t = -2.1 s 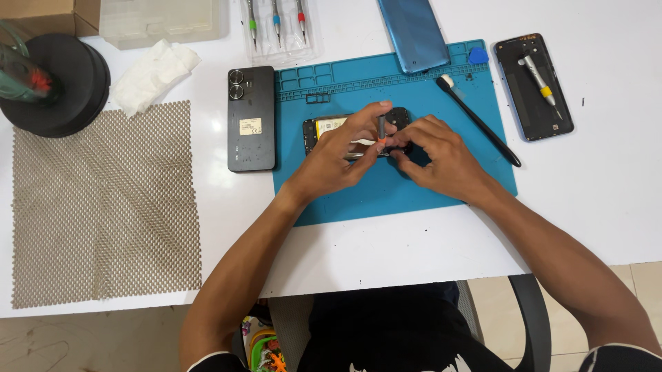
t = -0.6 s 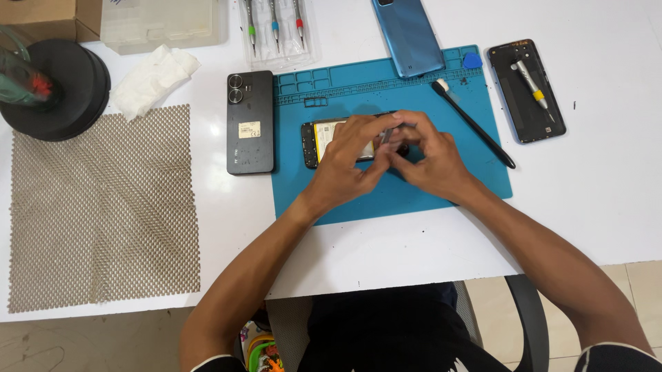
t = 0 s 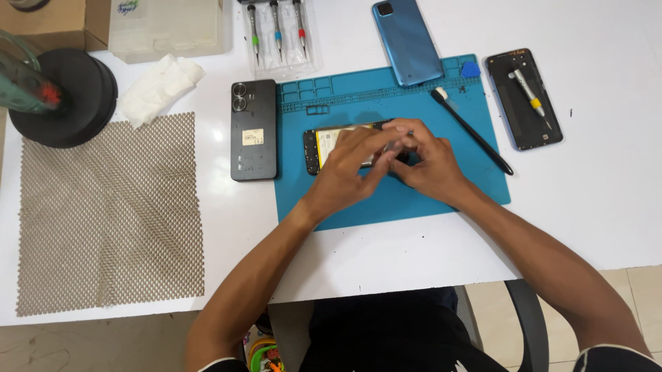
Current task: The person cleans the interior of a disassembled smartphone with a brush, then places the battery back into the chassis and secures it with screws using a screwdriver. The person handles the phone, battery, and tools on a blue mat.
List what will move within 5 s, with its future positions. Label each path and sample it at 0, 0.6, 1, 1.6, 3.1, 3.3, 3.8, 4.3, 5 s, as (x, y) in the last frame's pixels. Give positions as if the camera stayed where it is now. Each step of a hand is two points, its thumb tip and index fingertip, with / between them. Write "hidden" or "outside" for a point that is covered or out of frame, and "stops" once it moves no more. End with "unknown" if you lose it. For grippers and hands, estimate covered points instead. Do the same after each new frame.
gray screwdriver with orange band: (392, 146) (386, 142) (382, 147) (381, 143) (383, 115) (389, 115) (401, 116) (394, 113) (399, 115)
left hand: (395, 161)/(402, 132) (384, 160)/(389, 127) (391, 178)/(395, 145) (386, 171)/(385, 132) (390, 131)/(382, 85) (393, 132)/(396, 88) (406, 130)/(417, 96) (396, 131)/(401, 90) (396, 135)/(402, 92)
right hand: (386, 164)/(387, 125) (388, 159)/(391, 123) (389, 148)/(391, 113) (398, 138)/(401, 109) (405, 138)/(408, 111) (405, 137)/(408, 109) (398, 144)/(407, 106) (399, 139)/(406, 104) (414, 128)/(418, 100)

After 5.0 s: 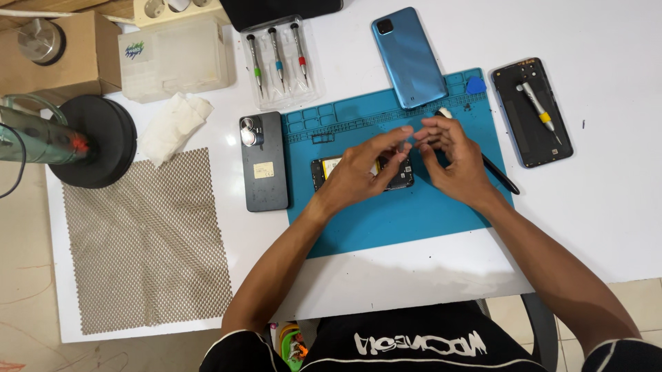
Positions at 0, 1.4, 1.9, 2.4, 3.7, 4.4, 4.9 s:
left hand: (405, 162)/(408, 126) (409, 162)/(411, 126) (410, 162)/(416, 131) (417, 164)/(425, 136) (418, 166)/(422, 135) (419, 162)/(427, 137) (418, 160)/(427, 133)
right hand: (422, 147)/(425, 122) (418, 151)/(418, 128) (416, 165)/(412, 131) (412, 165)/(414, 127) (410, 160)/(415, 125) (410, 166)/(409, 129) (409, 157)/(416, 123)

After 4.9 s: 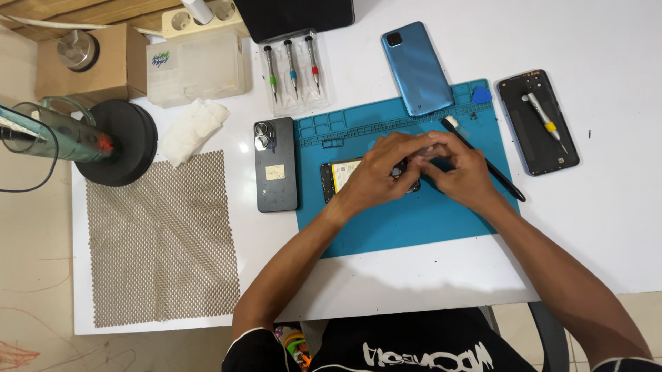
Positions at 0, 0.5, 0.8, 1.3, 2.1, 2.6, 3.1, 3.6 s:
opened smartphone with exposed battery: (370, 177) (370, 177) (370, 177) (370, 177) (390, 162) (405, 147) stops
gray screwdriver with orange band: (422, 152) (417, 148) (396, 132) (373, 110) (390, 122) hidden hidden hidden
left hand: (425, 166)/(434, 140) (420, 163)/(424, 127) (403, 146)/(387, 106) (376, 128)/(355, 81) (392, 157)/(389, 139) (395, 151)/(390, 133) (398, 159)/(390, 124) (398, 160)/(390, 125)
right hand: (417, 165)/(424, 132) (413, 191)/(420, 133) (408, 201)/(415, 129) (408, 202)/(414, 128) (428, 178)/(444, 114) (420, 160)/(418, 137) stops

